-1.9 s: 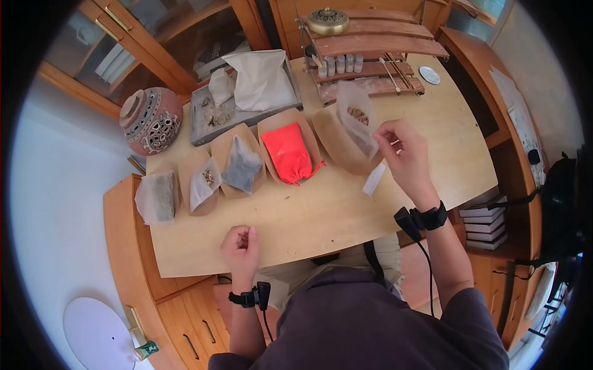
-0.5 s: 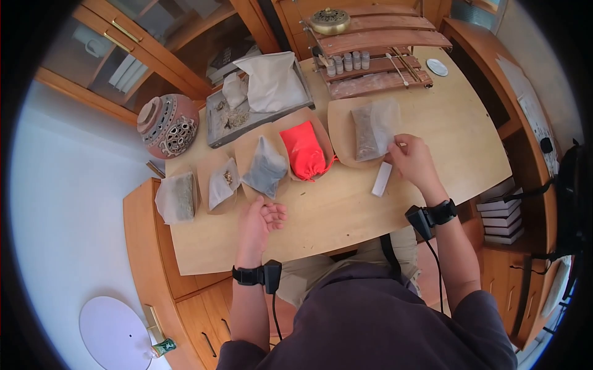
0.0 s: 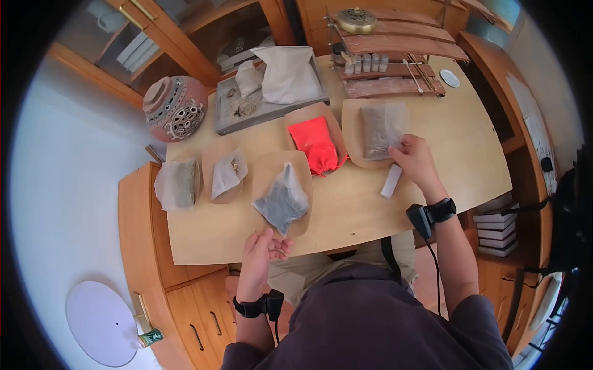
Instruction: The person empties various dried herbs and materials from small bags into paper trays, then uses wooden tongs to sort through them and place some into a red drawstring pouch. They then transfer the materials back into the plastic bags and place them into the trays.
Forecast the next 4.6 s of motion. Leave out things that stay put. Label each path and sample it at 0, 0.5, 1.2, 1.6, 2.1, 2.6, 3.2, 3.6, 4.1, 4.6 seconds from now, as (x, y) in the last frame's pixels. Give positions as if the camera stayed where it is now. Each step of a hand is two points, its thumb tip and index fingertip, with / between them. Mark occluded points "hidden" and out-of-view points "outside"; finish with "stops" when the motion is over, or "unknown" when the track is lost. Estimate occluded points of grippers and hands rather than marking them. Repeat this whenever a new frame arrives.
translucent bag of dark material: (282, 201) (267, 216) (266, 243) (300, 219) (375, 160) (378, 131) (376, 139) stops
translucent bag of brown bark pieces: (384, 130) (361, 118) (278, 145) stops
brown paper tray: (195, 180) (195, 180) (195, 180) (195, 180) (195, 180) (195, 180) (192, 177) (192, 175) (180, 179) (191, 181)
brown paper tray: (282, 192) (267, 208) (266, 238) (301, 212) (374, 154) (376, 122) (376, 133) stops
brown paper tray: (369, 133) (339, 127) (265, 153) stops
left hand: (269, 227)/(278, 236) (252, 243)/(264, 246) (250, 270)/(261, 267) (279, 250)/(290, 252) (348, 222)/(354, 227) (276, 224)/(283, 226) (188, 203)/(199, 208) (186, 198)/(195, 203) (176, 203)/(185, 205) (217, 214)/(228, 219)
right hand: (390, 150)/(394, 150) (367, 146)/(368, 138) (290, 166)/(299, 150) (340, 226)/(343, 201) (399, 174)/(402, 156) (402, 139)/(404, 138) (403, 157)/(408, 146) (392, 165)/(395, 159) (364, 178)/(364, 175) (340, 191)/(342, 188)

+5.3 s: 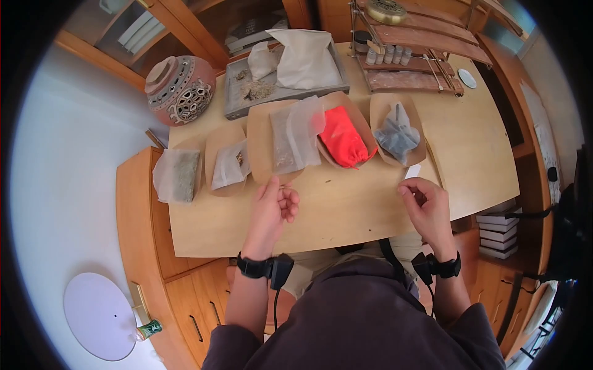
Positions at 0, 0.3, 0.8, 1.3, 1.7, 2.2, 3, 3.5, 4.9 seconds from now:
translucent bag of small tan pieces: (231, 165) (231, 165) (231, 165) (231, 165) (231, 165) (231, 165) (231, 165) (231, 165) (222, 233)
translucent bag of dark material: (397, 134) (397, 134) (402, 132) (408, 130) (355, 130) (314, 150) (298, 146) stops
red drawstring pouch: (343, 137) (343, 137) (343, 137) (343, 137) (343, 137) (343, 137) (425, 137) (443, 142) (247, 149)
translucent bag of brown bark pieces: (296, 135) (311, 175) (312, 195) (291, 151) (289, 150) (290, 144) (382, 141) stops
brown paper tray: (227, 161) (227, 161) (227, 161) (227, 161) (227, 161) (227, 161) (227, 161) (227, 161) (221, 223)
brown paper tray: (397, 129) (397, 129) (400, 127) (407, 125) (352, 124) (321, 159) (297, 140) stops
brown paper tray: (346, 128) (346, 128) (346, 128) (346, 128) (346, 128) (346, 128) (428, 128) (446, 133) (248, 141)
brown paper tray: (277, 142) (292, 180) (295, 199) (275, 158) (270, 158) (266, 154) (360, 141) (365, 136) (365, 136)
left hand: (273, 175)/(287, 184) (286, 213)/(299, 225) (286, 234)/(300, 246) (274, 189)/(289, 199) (272, 196)/(288, 204) (265, 197)/(285, 206) (350, 177)/(361, 191) (299, 194)/(307, 191) (221, 257)/(231, 262)
right hand: (404, 191)/(403, 189) (429, 155)/(432, 147) (430, 146)/(428, 142) (440, 147)/(435, 141) (395, 141)/(390, 135) (325, 166)/(328, 155) (453, 152)/(448, 149) (472, 160)/(467, 156) (267, 151)/(270, 142)

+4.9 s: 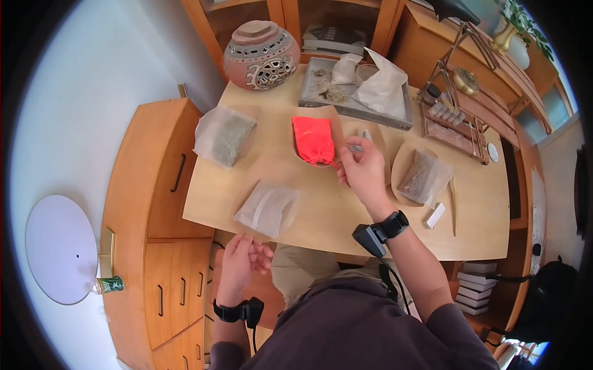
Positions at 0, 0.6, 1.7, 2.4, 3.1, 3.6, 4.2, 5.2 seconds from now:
translucent bag of green herbs: (223, 136) (223, 136) (223, 136) (223, 136) (223, 136) (224, 135) (193, 159) (256, 159)
translucent bag of small tan pieces: (267, 208) (315, 231) (394, 202) (417, 164) stops
red drawstring pouch: (313, 140) (297, 140) stops
translucent bag of brown bark pieces: (424, 177) (424, 177) (433, 169) (462, 181) (477, 191) (447, 183) (318, 132) hidden
brown paper tray: (245, 134) (245, 134) (245, 134) (245, 134) (245, 134) (243, 133) (212, 153) (285, 168)
brown paper tray: (271, 198) (319, 219) (399, 187) (417, 158) stops
brown paper tray: (317, 133) (300, 133) stops
brown paper tray: (414, 172) (414, 172) (422, 165) (452, 179) (466, 192) (432, 191) (298, 143) hidden
left hand: (248, 233)/(257, 242) (288, 250)/(293, 259) (366, 218)/(370, 229) (402, 186)/(404, 196) (297, 188)/(302, 189) (225, 160)/(220, 161) (197, 190)/(194, 185) (244, 206)/(243, 192)
right hand: (342, 148)/(344, 143) (383, 165)/(383, 155) (444, 188)/(463, 168) (471, 198)/(486, 182) (488, 208)/(499, 191) (464, 204)/(477, 179) (341, 152)/(333, 132) (300, 210)/(308, 180)

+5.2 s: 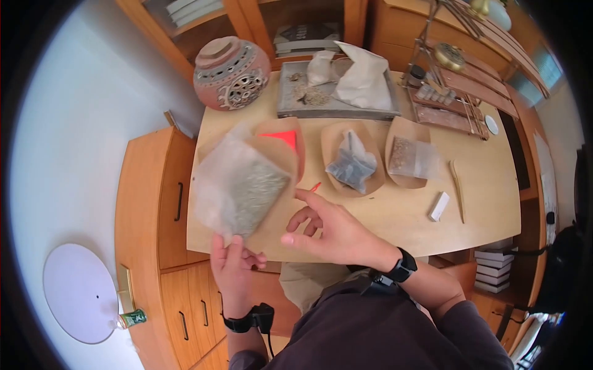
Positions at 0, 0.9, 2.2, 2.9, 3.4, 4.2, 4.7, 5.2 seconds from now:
translucent bag of green herbs: (239, 187) (460, 164) (429, 154) (468, 141) (430, 181) (454, 188) (476, 177) (458, 153)
brown paper tray: (271, 190) (475, 170) (437, 156) stops
left hand: (236, 236)/(234, 221) (364, 201)/(365, 191) (339, 216)/(335, 214) (340, 215)/(335, 219) (369, 232)/(356, 201) (437, 215)/(435, 193) (382, 217)/(382, 212) (370, 219)/(370, 217)
right hand: (286, 238)/(293, 201) (486, 182)/(478, 178) (426, 187)/(434, 180) (478, 178)/(478, 177) (460, 209)/(463, 206) (452, 215)/(449, 188) (477, 182)/(478, 172) (462, 159)/(474, 134)

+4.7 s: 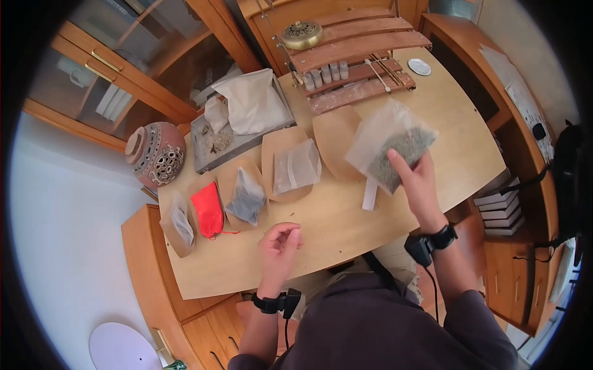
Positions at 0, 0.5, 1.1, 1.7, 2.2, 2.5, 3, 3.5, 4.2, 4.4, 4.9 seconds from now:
translucent bag of green herbs: (392, 145) (359, 130) (338, 120) (322, 115) (341, 112) (403, 90) (395, 21) (371, 27) (327, 168) (269, 201) (169, 172)
left hand: (297, 232)/(297, 226) (288, 237)/(290, 234) (289, 237)/(291, 236) (291, 238)/(292, 237) (292, 237)/(292, 235) (293, 237)/(293, 236) (294, 238)/(294, 238) (292, 239)/(293, 237) (303, 246)/(283, 217) (285, 241)/(264, 214) (181, 201)/(181, 203)
right hand: (393, 151)/(398, 136) (361, 136)/(368, 99) (341, 112)/(323, 88) (332, 115)/(323, 105) (353, 101)/(354, 94) (426, 71)/(421, 72) (416, 7)/(409, 10) (379, 48)/(378, 30) (342, 205)/(344, 192) (283, 242)/(282, 223) (334, 227)/(331, 220)

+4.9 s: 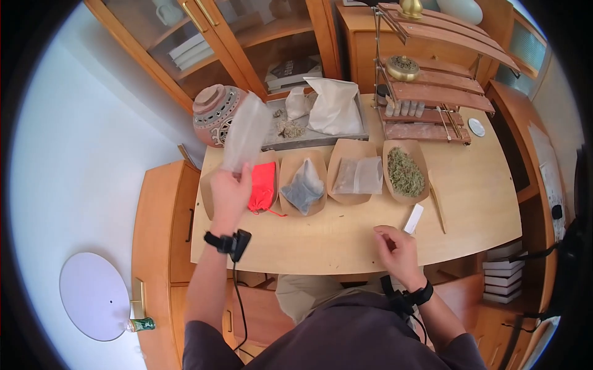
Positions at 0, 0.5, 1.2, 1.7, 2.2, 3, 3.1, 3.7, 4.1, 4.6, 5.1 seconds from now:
translucent bag of green herbs: (246, 133) (248, 115) (261, 126) stops
translucent bag of small tan pieces: (358, 176) (358, 176) (358, 176) (363, 171) (336, 154) (364, 179) (369, 181) (382, 170) (375, 172) (362, 163) (360, 163)
left hand: (248, 165)/(244, 167) (247, 140)/(239, 144) (290, 151)/(276, 142) (344, 188)/(347, 171) (321, 169)/(319, 170) (354, 201)/(356, 197) (359, 213)/(360, 206) (351, 228)/(348, 209) (353, 234)/(353, 214) (356, 236)/(358, 212) (347, 247)/(351, 229)
right hand: (378, 237)/(377, 231) (381, 236)/(380, 234) (382, 236)/(382, 233) (383, 237)/(381, 235) (381, 234)/(381, 229) (388, 190)/(369, 182) (394, 185)/(376, 176) (393, 163)/(388, 160) (378, 165)/(382, 160) (370, 157)/(368, 132) (369, 152)/(363, 141)

